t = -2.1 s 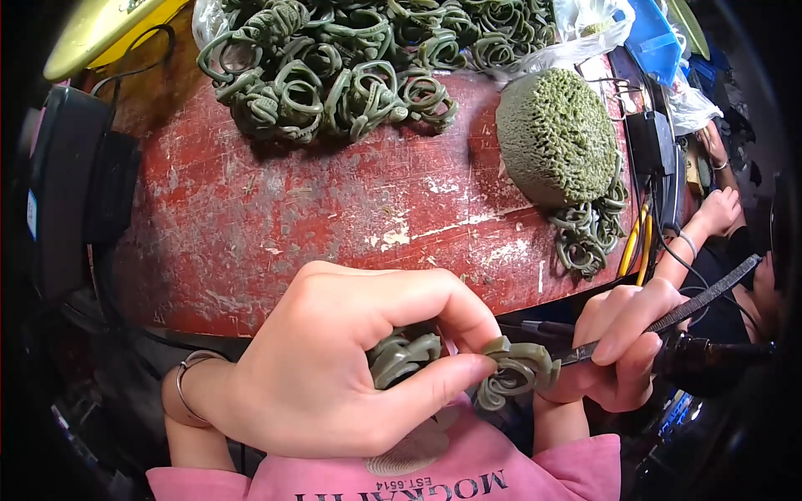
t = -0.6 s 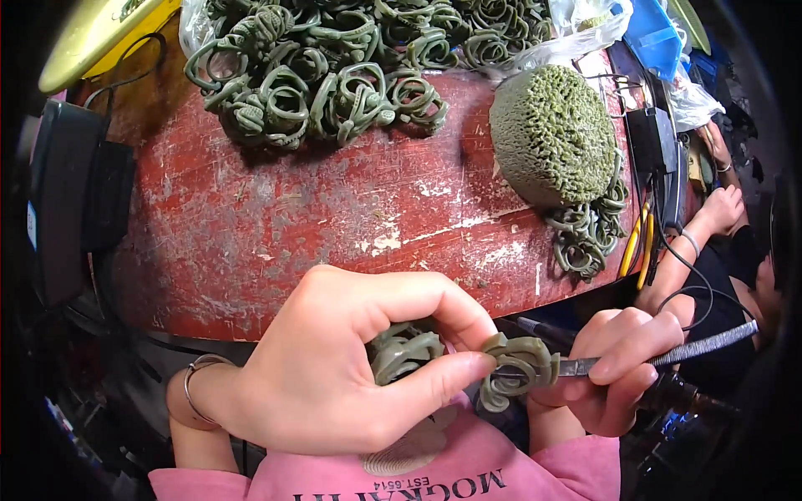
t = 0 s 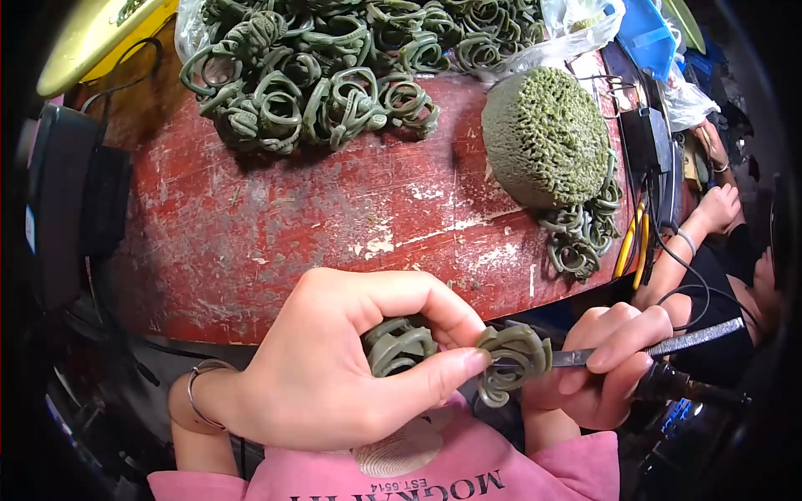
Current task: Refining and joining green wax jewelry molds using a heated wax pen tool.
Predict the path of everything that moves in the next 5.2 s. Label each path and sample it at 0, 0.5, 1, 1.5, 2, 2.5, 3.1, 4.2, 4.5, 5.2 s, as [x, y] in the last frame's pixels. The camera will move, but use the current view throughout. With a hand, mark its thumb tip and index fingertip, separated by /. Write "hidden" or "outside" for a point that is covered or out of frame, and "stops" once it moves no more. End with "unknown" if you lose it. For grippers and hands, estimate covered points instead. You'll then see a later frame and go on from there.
green wax ring mold: [511, 359] [522, 361] [515, 347] [486, 317] [488, 321] [453, 282] [400, 255] [384, 246] stops
small bunch of green wax molds: [399, 347] [414, 373] [376, 412] [375, 387] [399, 397] [381, 351] [330, 295] [324, 309] stops
flat metal scraper blade: [649, 347] [617, 283] [632, 330] [617, 317] [615, 321] [674, 286] [611, 288] [522, 329] stops
black heated wax pen: [677, 385] [682, 298] [678, 352] [679, 346] [675, 352] [693, 332] [586, 223] [491, 302] [492, 303] [498, 304]
left hand: [470, 365]/[467, 343] [471, 379]/[491, 353] [452, 376]/[446, 341] [454, 366]/[437, 317] [459, 352]/[431, 336] [436, 320]/[410, 302] [390, 282]/[358, 257] [371, 285]/[342, 251] [396, 284]/[349, 258] [397, 282]/[351, 251]
right hand: [646, 377]/[603, 352] [642, 277]/[588, 262] [663, 325]/[619, 325] [652, 308]/[609, 314] [652, 318]/[605, 302] [651, 298]/[659, 290] [570, 256]/[601, 232] [455, 340]/[501, 308] [456, 338]/[502, 307] [462, 337]/[504, 309]

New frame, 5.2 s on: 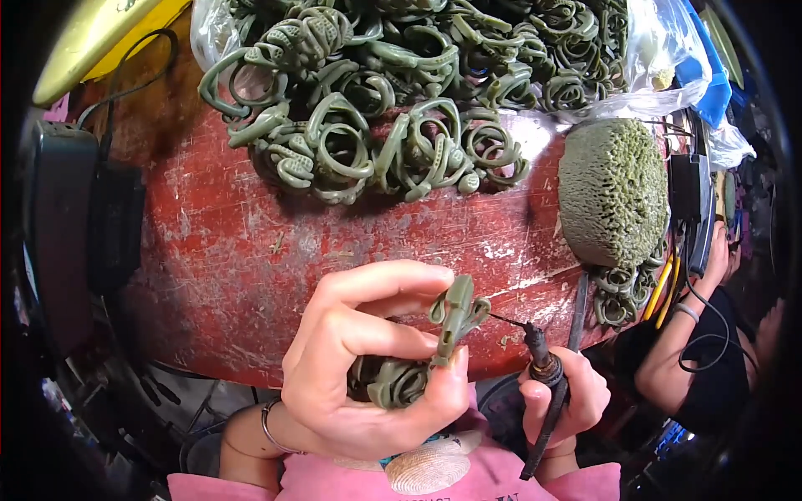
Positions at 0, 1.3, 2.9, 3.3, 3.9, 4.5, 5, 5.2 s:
green wax ring mold: [457, 316] [455, 314] [459, 318] [453, 311] [460, 324] [458, 318] [471, 327] [486, 342]
small bunch of green wax molds: [390, 380] [386, 379] [389, 385] [382, 375] [394, 387] [394, 385] [407, 390] [422, 405]
flat metal scraper blade: [564, 378] [562, 379] [568, 382] [564, 378] [560, 378] [561, 378] [564, 385] [568, 396]
black heated wax pen: [540, 353] [539, 353] [555, 361] [554, 359] [539, 364] [537, 358] [547, 378] [564, 392]
left hand: [462, 353]/[421, 329] [459, 355]/[418, 332] [430, 353]/[409, 325] [422, 349]/[404, 322] [461, 356]/[426, 345] [461, 348]/[427, 338] [475, 357]/[443, 349] [486, 374]/[462, 364]
right hand: [504, 385]/[544, 357] [502, 382]/[540, 357] [529, 389]/[548, 358] [531, 390]/[545, 359] [516, 388]/[542, 354] [517, 382]/[542, 352] [500, 408]/[533, 366] [477, 420]/[521, 362]

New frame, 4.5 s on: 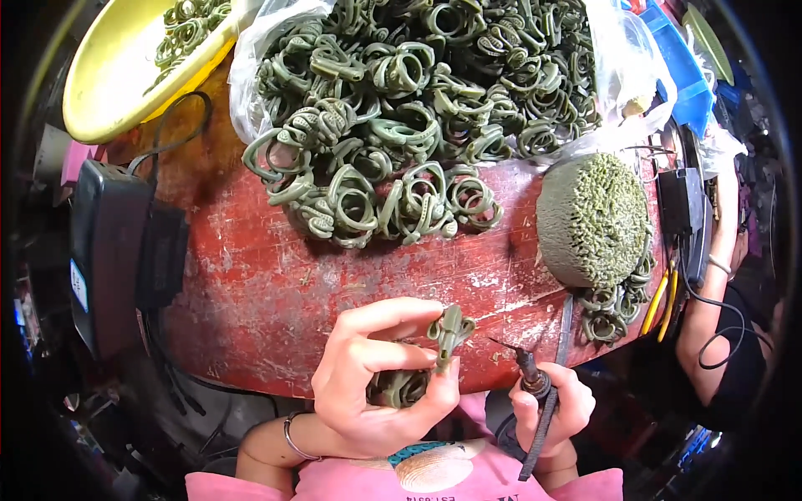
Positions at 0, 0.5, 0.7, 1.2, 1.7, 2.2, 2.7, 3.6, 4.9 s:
green wax ring mold: [450, 333] [461, 340] [471, 351] [485, 366] [488, 374] [495, 367] [499, 362] [497, 361] [500, 348]
small bunch of green wax molds: [399, 387] [409, 392] [420, 403] [429, 398] [419, 412] [412, 398] [413, 391] [432, 387] [420, 376]
flat metal scraper blade: [554, 390] [557, 395] [557, 403] [559, 409] [558, 410] [562, 409] [568, 402] [567, 397] [572, 393]
black heated wax pen: [531, 372] [541, 390] [553, 400] [570, 408] [567, 421] [572, 422] [579, 414] [577, 407] [579, 404]
left hand: [454, 358]/[424, 348] [466, 366]/[437, 357] [475, 380]/[450, 367] [477, 393]/[466, 381] [466, 389]/[459, 376] [471, 381]/[458, 359] [462, 380]/[454, 341] [480, 375]/[484, 328] [471, 371]/[467, 315]
right hand: [513, 393]/[537, 367] [498, 417]/[528, 380] [475, 426]/[513, 374] [462, 423]/[502, 375] [477, 408]/[520, 378] [482, 399]/[522, 374] [484, 395]/[519, 367] [495, 380]/[529, 358] [498, 377]/[532, 346]

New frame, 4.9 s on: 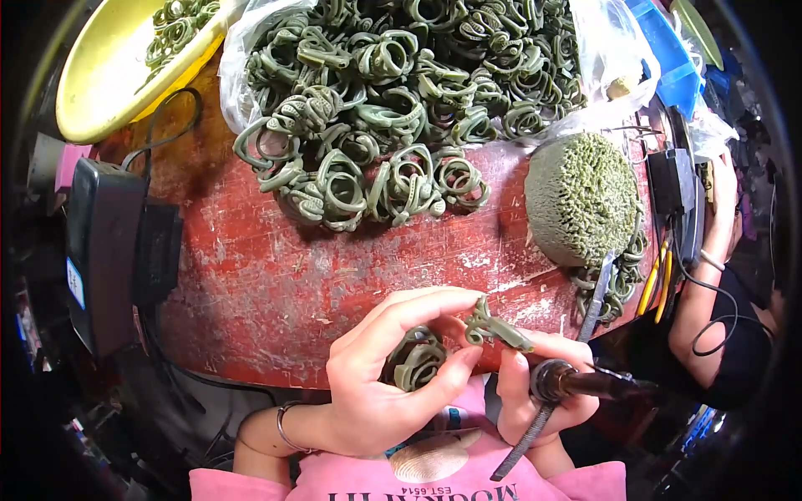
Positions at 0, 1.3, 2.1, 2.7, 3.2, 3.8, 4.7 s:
green wax ring mold: [495, 328] [508, 339] [509, 349] [453, 310] [447, 306] stops
small bunch of green wax molds: [415, 359] [428, 379] [417, 354] [376, 343] stops
flat metal scraper blade: [570, 372] [582, 373] [593, 369] [554, 373] [543, 379] stops
black heated wax pen: [578, 383] [617, 365] [624, 350] [517, 366] [503, 356] stops
left hand: [467, 353]/[459, 296] [488, 374]/[475, 338] [475, 351]/[473, 314] [419, 318]/[413, 305] [410, 320]/[402, 304] stops
right hand: [494, 359]/[527, 326] [505, 376]/[536, 349] [531, 350]/[552, 335] [479, 388]/[516, 351] [475, 380]/[511, 353] stops

